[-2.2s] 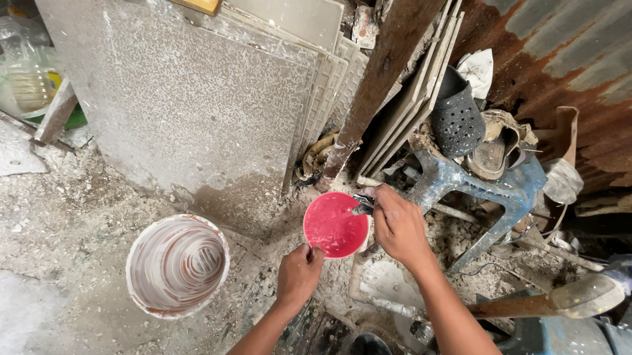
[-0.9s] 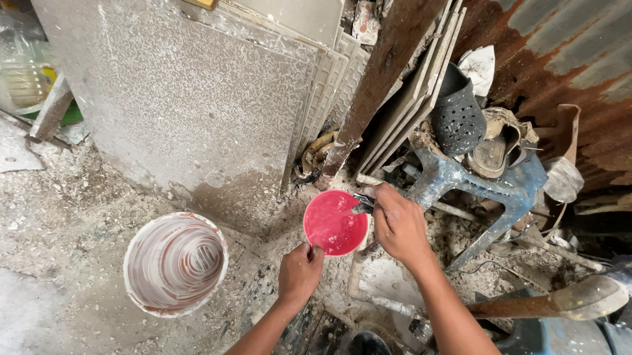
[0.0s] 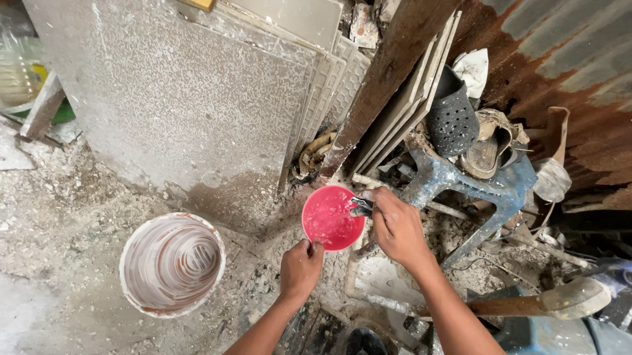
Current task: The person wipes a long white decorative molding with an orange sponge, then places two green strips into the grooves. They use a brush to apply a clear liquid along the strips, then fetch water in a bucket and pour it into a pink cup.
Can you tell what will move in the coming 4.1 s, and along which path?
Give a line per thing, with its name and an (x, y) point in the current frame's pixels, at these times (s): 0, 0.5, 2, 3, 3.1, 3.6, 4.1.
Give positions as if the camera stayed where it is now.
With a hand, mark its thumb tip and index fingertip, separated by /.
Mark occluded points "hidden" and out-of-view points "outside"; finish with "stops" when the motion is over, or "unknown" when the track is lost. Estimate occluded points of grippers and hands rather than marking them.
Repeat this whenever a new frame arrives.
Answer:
pink plastic water dipper: (333, 218) (331, 218) (325, 224) (326, 219) (326, 218) (308, 219) (209, 248)
left hand: (318, 244)/(318, 263) (315, 240)/(311, 256) (311, 247)/(309, 266) (312, 242)/(311, 261) (313, 242)/(312, 261) (294, 245)/(290, 264) (202, 280)/(207, 295)
right hand: (379, 209)/(368, 196) (377, 205)/(367, 194) (377, 202)/(365, 192) (379, 203)/(362, 203) (382, 209)/(369, 217) (387, 208)/(372, 211) (278, 244)/(269, 252)

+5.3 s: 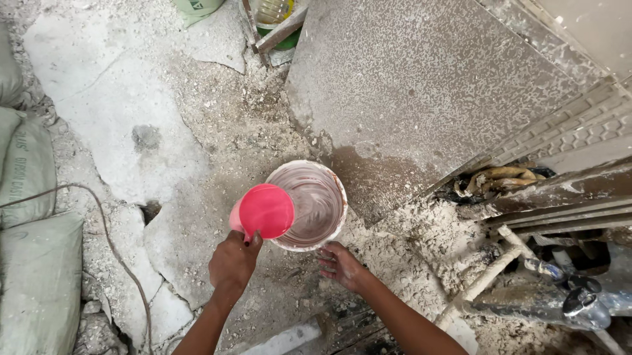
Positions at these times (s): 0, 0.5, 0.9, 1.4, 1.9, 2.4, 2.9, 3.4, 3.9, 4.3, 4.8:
pink plastic water dipper: (264, 212) (264, 200) (267, 179) (328, 186) (475, 261) (470, 254) (468, 254) (471, 259) (469, 261) (465, 260) (461, 261)
left hand: (259, 234)/(245, 244) (266, 225)/(250, 227) (260, 217)/(255, 211) (317, 211)/(314, 201) (448, 280)/(436, 275) (447, 278)/(435, 278) (446, 281)/(435, 281) (447, 283)/(437, 283) (444, 285)/(433, 290) (441, 285)/(429, 291) (436, 285)/(429, 293)
right hand: (322, 241)/(321, 241) (342, 246)/(340, 244) (372, 243)/(370, 237) outside/(536, 316) (549, 256)/(569, 236) (562, 266)/(565, 253) (570, 278)/(565, 255) (574, 283)/(566, 263) (578, 286)/(565, 262) (577, 289)/(564, 267) (574, 287)/(562, 269)

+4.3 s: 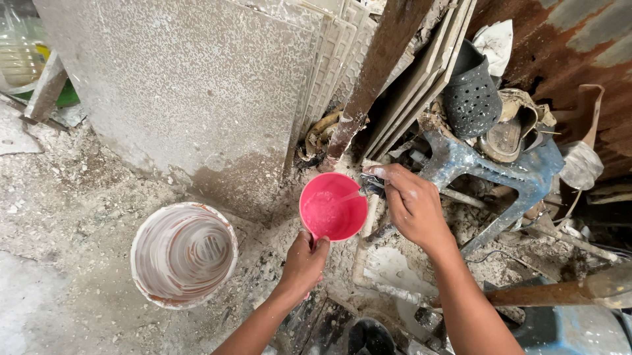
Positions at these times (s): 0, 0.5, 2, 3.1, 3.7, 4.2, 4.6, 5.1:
pink plastic water dipper: (333, 206) (332, 208) (328, 213) (323, 214) stops
left hand: (326, 238)/(322, 249) (325, 240)/(324, 250) (320, 243)/(317, 257) (316, 244)/(314, 258) stops

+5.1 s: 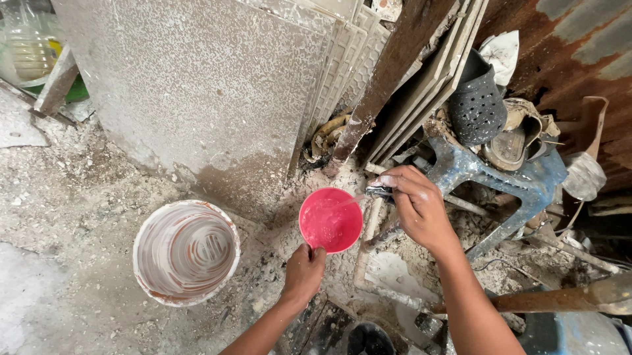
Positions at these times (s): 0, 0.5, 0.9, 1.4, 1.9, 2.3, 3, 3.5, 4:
pink plastic water dipper: (331, 220) (332, 220) (331, 218) (228, 212) (104, 267) (103, 251) (217, 100) outside hidden
left hand: (322, 250)/(322, 262) (323, 251)/(323, 262) (321, 246)/(319, 259) (227, 248)/(220, 255) (132, 294)/(116, 301) (132, 298)/(120, 295) (189, 169)/(190, 148) outside (162, 294)/(150, 286)
right hand: (399, 188)/(383, 180) (402, 194)/(386, 192) (411, 196)/(399, 201) (303, 228)/(298, 226) (223, 253)/(223, 245) (231, 248)/(234, 242) (330, 201)/(331, 188) (340, 236)/(335, 229) (231, 216)/(242, 201)

